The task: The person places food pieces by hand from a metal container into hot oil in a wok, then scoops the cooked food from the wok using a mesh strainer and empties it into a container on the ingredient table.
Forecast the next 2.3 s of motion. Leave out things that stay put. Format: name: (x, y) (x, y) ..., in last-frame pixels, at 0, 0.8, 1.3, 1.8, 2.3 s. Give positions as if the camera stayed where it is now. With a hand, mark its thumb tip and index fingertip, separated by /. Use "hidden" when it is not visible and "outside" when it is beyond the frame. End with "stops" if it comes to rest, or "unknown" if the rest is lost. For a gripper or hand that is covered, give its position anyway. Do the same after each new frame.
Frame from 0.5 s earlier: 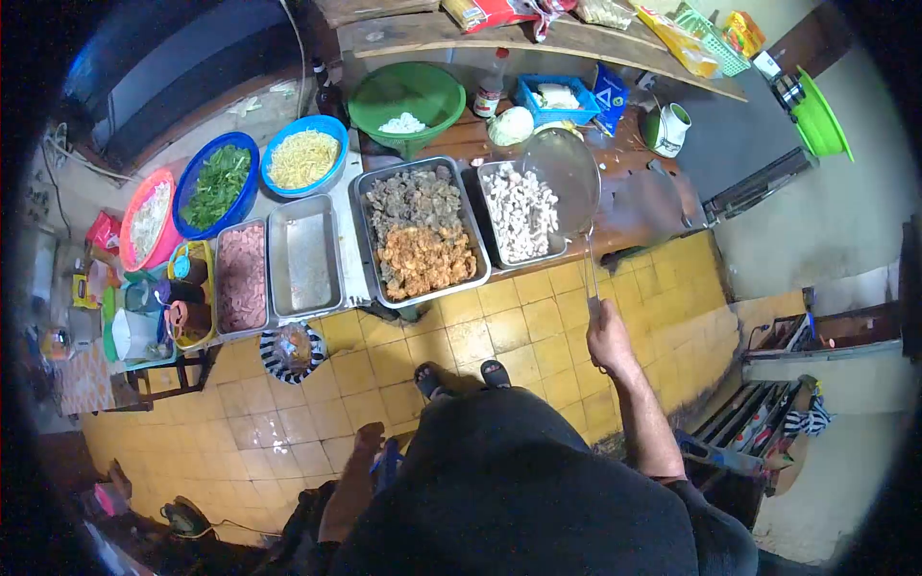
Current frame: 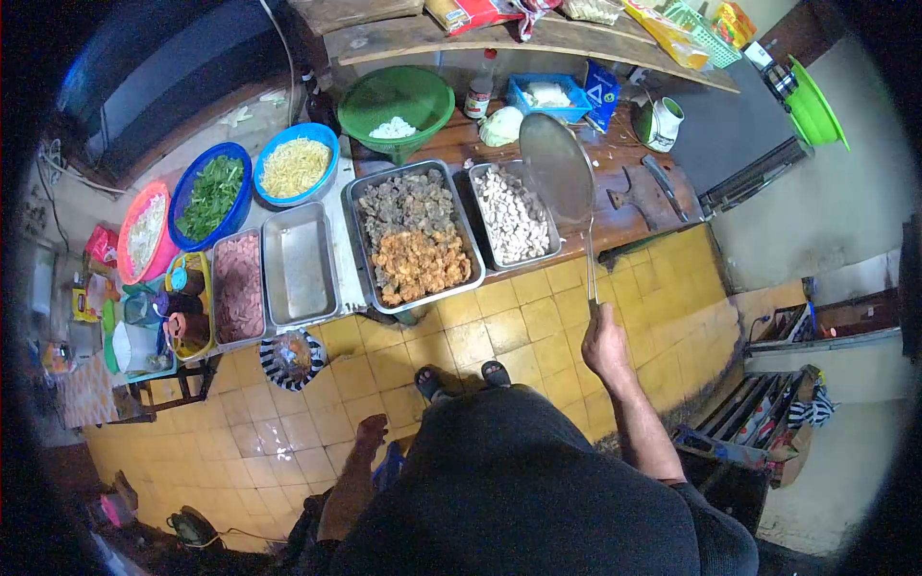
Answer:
long-handled metal mesh strainer: (558, 171) (533, 152) (453, 124) (368, 156) (362, 153)
left hand: (382, 415)/(385, 412) (442, 313)/(442, 314) (560, 239)/(550, 237) (496, 252)/(491, 248) (510, 254)/(499, 259)
right hand: (594, 319)/(597, 310) (633, 258)/(635, 253) (581, 193)/(578, 208) (491, 145)/(487, 146) (474, 151)/(467, 150)

